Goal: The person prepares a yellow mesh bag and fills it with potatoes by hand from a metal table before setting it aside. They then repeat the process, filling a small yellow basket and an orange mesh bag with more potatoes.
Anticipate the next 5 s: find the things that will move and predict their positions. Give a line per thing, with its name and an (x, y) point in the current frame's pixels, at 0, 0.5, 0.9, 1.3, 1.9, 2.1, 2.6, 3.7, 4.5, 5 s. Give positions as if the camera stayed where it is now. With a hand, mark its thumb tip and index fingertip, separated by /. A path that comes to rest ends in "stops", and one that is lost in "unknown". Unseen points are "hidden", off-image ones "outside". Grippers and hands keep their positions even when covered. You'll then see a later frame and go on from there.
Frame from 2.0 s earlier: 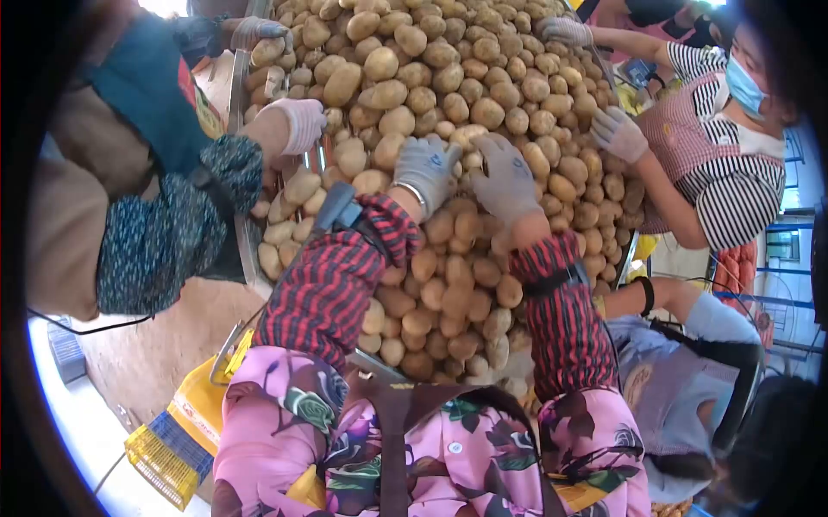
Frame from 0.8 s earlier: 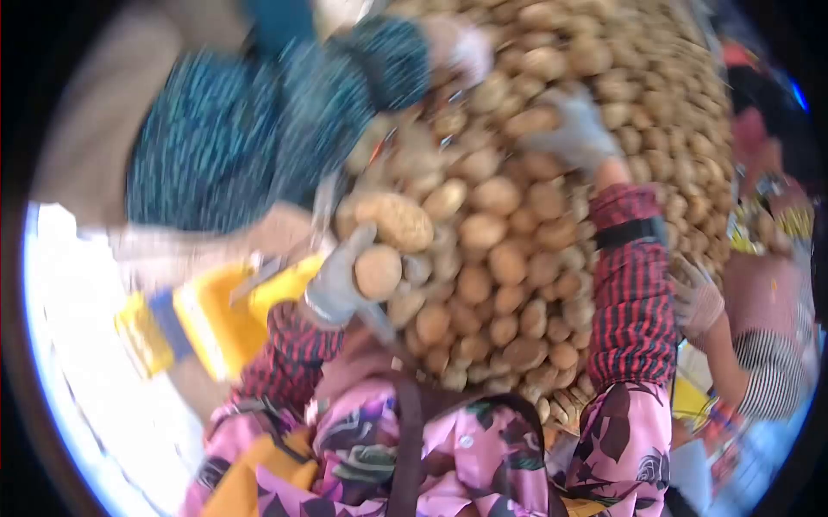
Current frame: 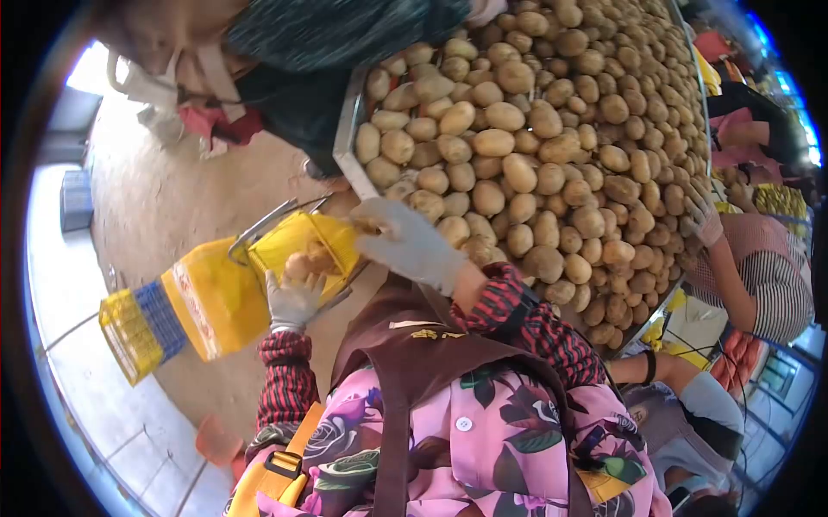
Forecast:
round pale potato: hidden hidden (495, 97) (489, 119) (428, 156) (389, 235) (293, 293) hidden hidden hidden
pale scuffed potato: hidden hidden hidden (523, 92) (447, 115) (407, 189) hidden hidden hidden hidden
oval brown potato: hidden hidden hidden (585, 54) (529, 29) (524, 40) (335, 249) hidden hidden hidden
long pale potato: hidden hidden hidden hidden hidden hidden hidden (539, 107) (503, 123) (478, 184)
round scuffed potato: hidden hidden hidden hidden hidden hidden hidden (568, 70) (515, 90) (493, 134)
round tan potato: hidden hidden hidden hidden hidden hidden hidden hidden (625, 95) (520, 178)
left hand: (272, 267)/(297, 260) (535, 88)/(539, 51) (475, 64)/(512, 75) (497, 77)/(531, 91) (413, 106)/(458, 108) (374, 181)/(417, 181) (270, 285)/(284, 277) (546, 69)/(559, 86) (489, 71)/(537, 81) (464, 119)/(516, 123)
right hand: (361, 242)/(362, 213) (589, 158)/(596, 160) (531, 31)/(531, 5) (583, 68)/(592, 47) (517, 36)/(528, 16) (518, 50)/(516, 41) (369, 254)/(353, 231) (603, 115)/(610, 85) (620, 93)/(619, 89) (652, 179)/(666, 174)

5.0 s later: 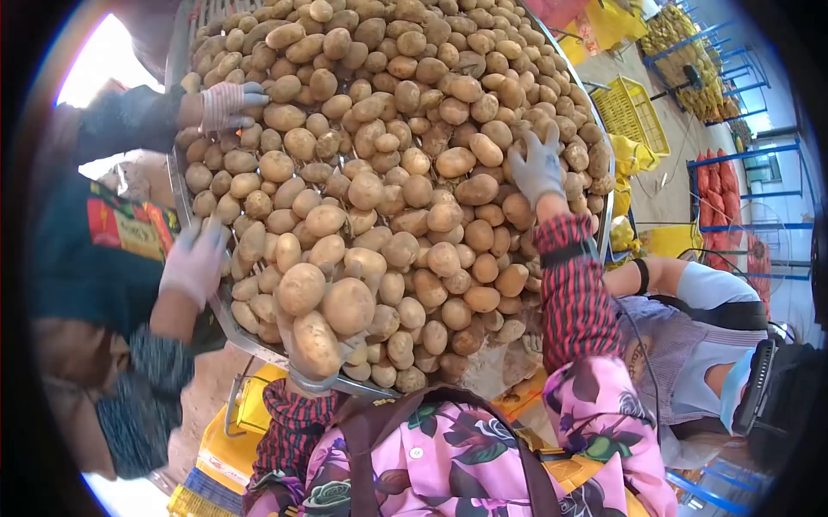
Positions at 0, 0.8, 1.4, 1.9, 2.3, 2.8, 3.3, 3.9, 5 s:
long pale potato: (316, 344) (295, 457) hidden hidden hidden hidden hidden hidden hidden
round scuffed potato: (300, 288) (261, 434) hidden hidden hidden hidden hidden hidden hidden
round tan potato: (348, 306) (292, 430) hidden hidden hidden hidden hidden hidden hidden
round brown potato: (524, 137) (313, 386) hidden hidden hidden hidden hidden hidden hidden
round tan potato: hidden hidden hidden hidden hidden (397, 298) (385, 331) (369, 348) (323, 301)
oval tan potato: hidden hidden hidden hidden hidden hidden (460, 266) (479, 292) (310, 255)
left hand: (270, 297)/(313, 258) (253, 443)/(267, 420) (361, 348)/(343, 323) (382, 295)/(380, 263) (375, 285)/(387, 257) (388, 311)/(404, 283) (382, 306)/(397, 296) (353, 314)/(381, 306) (285, 259)/(326, 232)
right hand: (511, 153)/(523, 135) (306, 374)/(293, 372) (429, 324)/(430, 302) (404, 291)/(401, 266) (453, 276)/(457, 249) (437, 278)/(443, 259) (465, 270)/(470, 250) (475, 305)/(476, 269) (363, 224)/(363, 197)

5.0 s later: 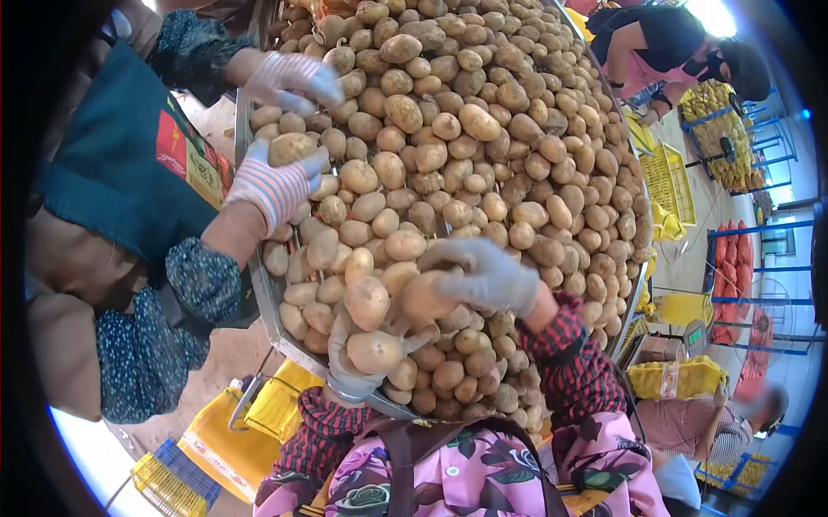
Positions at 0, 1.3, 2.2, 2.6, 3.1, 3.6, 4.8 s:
round tan potato: (374, 352) (308, 473) hidden hidden hidden hidden hidden
oval tan potato: (366, 301) (282, 446) hidden hidden hidden hidden hidden
plump tan potato: (428, 296) (307, 441) hidden hidden hidden hidden hidden
oblong golden potato: (479, 123) (363, 176) (328, 460) hidden hidden hidden hidden
large dusty potato: hidden hidden (429, 396) (429, 396) (429, 396) (445, 346) (442, 425)
left hand: (338, 300)/(386, 279) (271, 454)/(286, 429) (291, 416)/(303, 403) (317, 418)/(321, 404) (342, 423)/(328, 410) (394, 374)/(398, 346) (411, 391)/(431, 345)
right hand: (433, 283)/(433, 250) (370, 177)/(385, 147) (370, 438)/(356, 407) (433, 432)/(427, 430) (472, 431)/(470, 425) (431, 324)/(441, 277) (532, 264)/(546, 229)

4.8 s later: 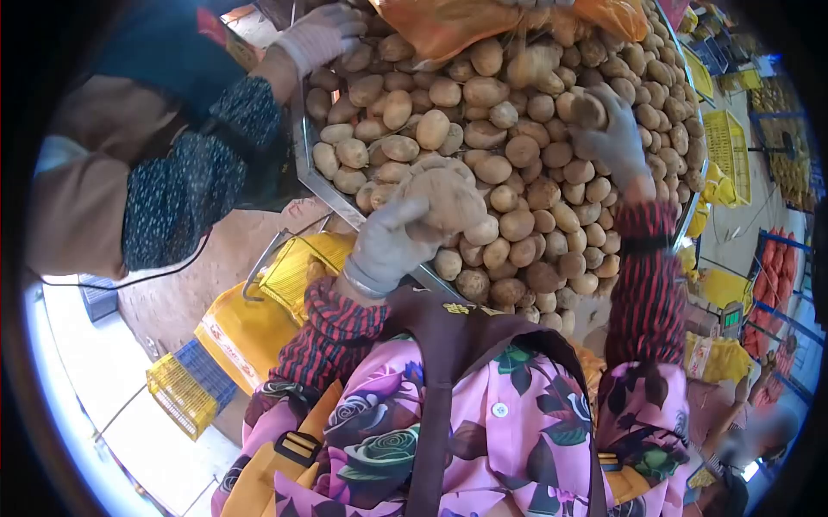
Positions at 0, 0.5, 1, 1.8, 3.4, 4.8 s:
large dusty potato: (442, 196) (307, 328) (300, 352) (276, 383) hidden hidden
large lumpy brown potato: (586, 111) (503, 239) (481, 259) (388, 338) hidden hidden
left hand: (419, 196)/(452, 161) (354, 312)/(361, 236) (362, 337)/(362, 253) (285, 344)/(301, 306) (238, 312)/(240, 309) (445, 163)/(482, 160)
right hand: (576, 125)/(591, 90) (526, 231)/(508, 212) (489, 261)/(482, 235) (398, 344)/(390, 307) (288, 328)/(296, 308) (458, 182)/(477, 142)

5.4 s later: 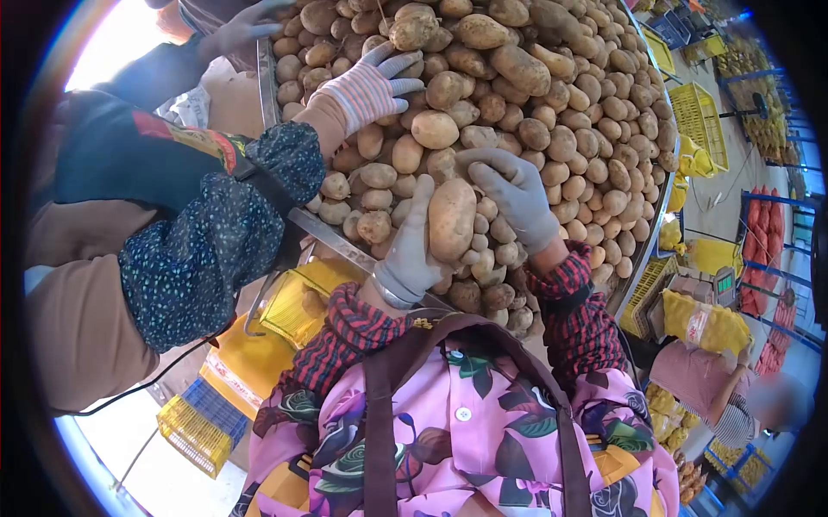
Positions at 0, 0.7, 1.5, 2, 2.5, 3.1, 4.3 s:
large smooth oval potato: (452, 220) (417, 239) (397, 350) (395, 359) (330, 368) (332, 302) hidden
large rough oblong potato: (520, 70) (538, 152) (409, 296) (360, 317) (326, 331) hidden hidden
left hand: (425, 192)/(476, 202) (402, 191)/(436, 210) (404, 326)/(407, 265) (403, 338)/(379, 263) (304, 336)/(335, 327) (333, 307)/(325, 297) (320, 279)/(315, 279)
right hand: (468, 178)/(456, 157) (568, 141)/(542, 117) (415, 329)/(391, 256) (381, 310)/(381, 261) (316, 298)/(304, 290) (383, 241)/(376, 218) (396, 244)/(388, 224)

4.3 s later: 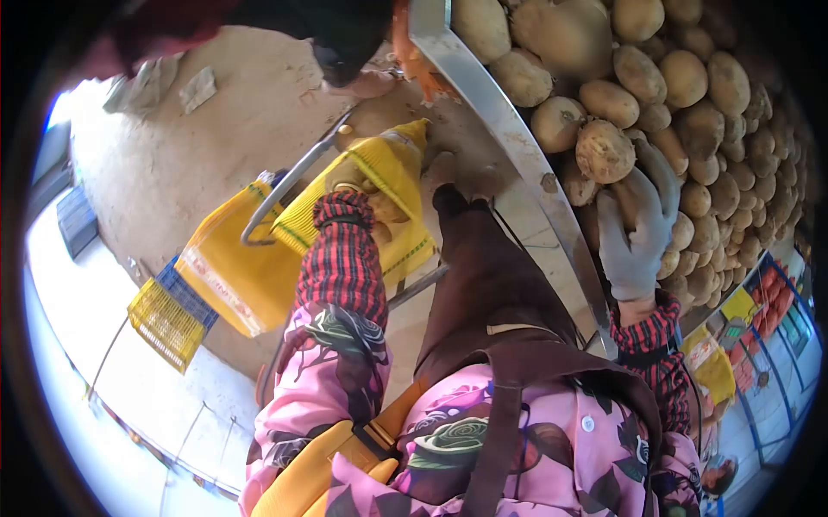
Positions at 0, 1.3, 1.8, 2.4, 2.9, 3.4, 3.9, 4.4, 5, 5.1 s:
blotchy brown potato: hidden hidden hidden hidden hidden hidden (353, 238) (498, 405) (548, 403) (549, 412)
left hand: (368, 166)/(358, 163) (98, 306)/(102, 285) (289, 315)/(299, 304) (305, 295)/(315, 277) (329, 246)/(322, 232) (342, 181)/(315, 186) (359, 258)/(328, 238) (482, 434)/(441, 365) (531, 384)/(527, 373) (527, 387)/(523, 367)
right hand: (606, 195)/(621, 164) (609, 197)/(626, 177) (608, 198)/(622, 175) (606, 196)/(618, 170) (605, 198)/(618, 172) (605, 192)/(615, 162) (608, 202)/(624, 173) (507, 449)/(481, 373) (539, 442)/(551, 387) (542, 458)/(554, 407)

